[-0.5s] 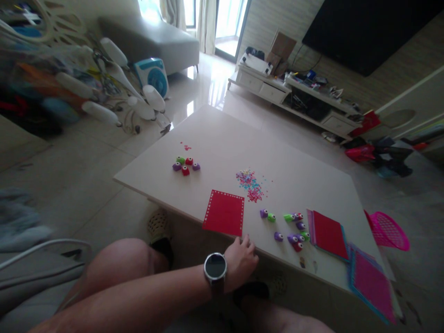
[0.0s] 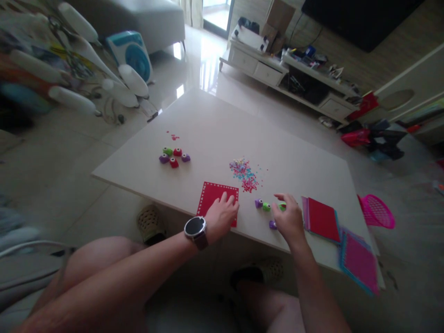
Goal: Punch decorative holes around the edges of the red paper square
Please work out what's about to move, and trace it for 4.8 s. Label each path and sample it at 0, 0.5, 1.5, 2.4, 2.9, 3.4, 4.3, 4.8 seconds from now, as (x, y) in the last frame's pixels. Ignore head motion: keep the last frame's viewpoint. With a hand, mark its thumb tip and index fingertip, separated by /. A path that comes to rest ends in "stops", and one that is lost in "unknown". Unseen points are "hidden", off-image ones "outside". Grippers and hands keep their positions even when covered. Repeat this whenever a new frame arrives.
green craft punch: (266, 206) (261, 216) (243, 223) stops
right hand: (274, 202)/(273, 197) (264, 218)/(263, 216) (244, 226)/(242, 223) (245, 229)/(241, 221) (243, 226)/(240, 221) (243, 223)/(241, 221) (242, 224)/(240, 221) (241, 227)/(235, 223)

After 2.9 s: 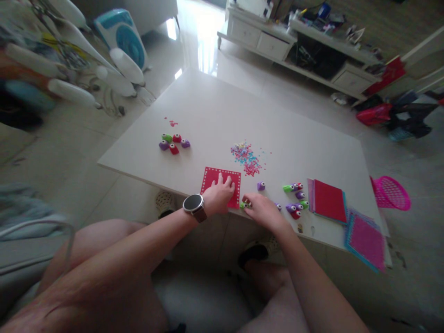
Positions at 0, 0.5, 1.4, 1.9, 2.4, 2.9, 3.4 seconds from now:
right hand: (246, 208)/(243, 204) (246, 206)/(243, 204) (244, 206)/(242, 204) (244, 209)/(238, 205) (238, 206)/(237, 207) stops

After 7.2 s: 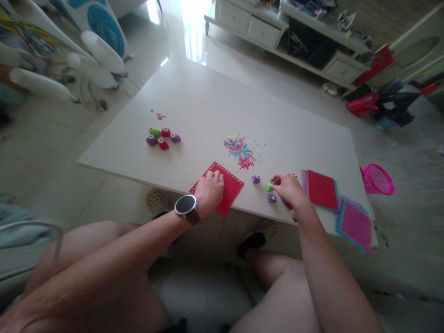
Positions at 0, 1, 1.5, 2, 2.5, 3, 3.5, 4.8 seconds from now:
red paper square with punched edges: (217, 189) (218, 197) (216, 204) stops
purple craft punch: (256, 179) (252, 187) (248, 188) (243, 190) (243, 191) (239, 192) stops
left hand: (220, 189)/(221, 179) (228, 188)/(230, 188) (225, 193)/(227, 188) (223, 194)/(231, 187) (225, 194)/(230, 188) (227, 194)/(228, 190) (225, 195)/(227, 194) (241, 193)/(227, 193)
right hand: (273, 186)/(269, 184) (255, 190)/(250, 186) (251, 191)/(246, 190) (245, 193)/(241, 193) (244, 194)/(241, 193) (243, 195)/(239, 193) (237, 192)/(238, 193) (238, 193)/(241, 193)

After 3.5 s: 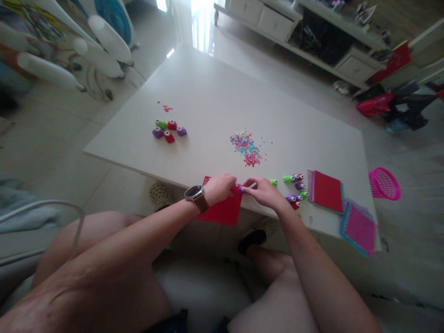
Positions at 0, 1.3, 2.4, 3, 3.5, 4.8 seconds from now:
red paper square with punched edges: (221, 201) (219, 201) (222, 191) stops
purple craft punch: (242, 189) (243, 189) (254, 185) (253, 189) hidden (259, 186)
left hand: (230, 192)/(231, 190) (246, 190)/(231, 189) (233, 200)/(237, 191) stops
right hand: (242, 189)/(243, 190) (243, 190)/(246, 190) (253, 188)/(245, 183) (248, 193)/(244, 191) (245, 195)/(240, 193) (244, 199)/(241, 197)

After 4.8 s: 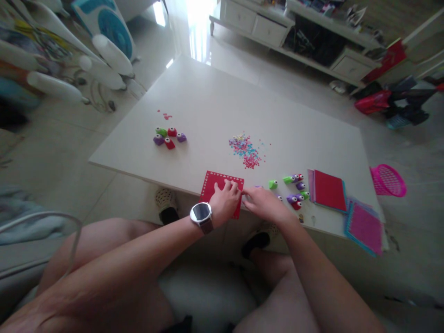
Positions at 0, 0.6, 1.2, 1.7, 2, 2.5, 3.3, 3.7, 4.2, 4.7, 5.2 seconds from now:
purple craft punch: (280, 198) (280, 198) (280, 198) (280, 198) (280, 198) (270, 198) (253, 189) (248, 186) stops
left hand: (234, 200)/(237, 190) (234, 200)/(237, 190) (234, 198)/(238, 190) (234, 203)/(238, 190) (233, 203)/(237, 191) (234, 196)/(237, 191) (226, 186)/(234, 182) stops
right hand: (243, 201)/(241, 200) (243, 203)/(238, 202) (248, 195)/(248, 195) (251, 192)/(251, 190) (280, 187)/(273, 186) (275, 199)/(272, 197) (255, 191)/(254, 191) (250, 188)/(250, 189) (250, 189)/(250, 189) (250, 189)/(251, 189) (250, 191)/(248, 191)

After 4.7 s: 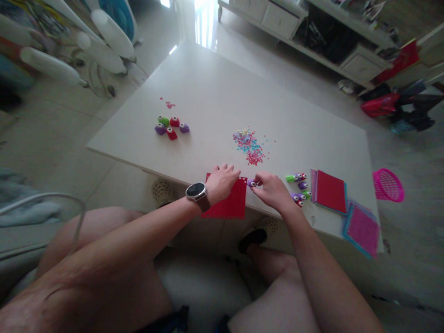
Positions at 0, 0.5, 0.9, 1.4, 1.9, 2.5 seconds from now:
right hand: (253, 185)/(254, 186) (252, 187)/(250, 187) (253, 190)/(248, 187) (246, 184)/(244, 185) (243, 185)/(245, 185) (242, 187)/(243, 183)

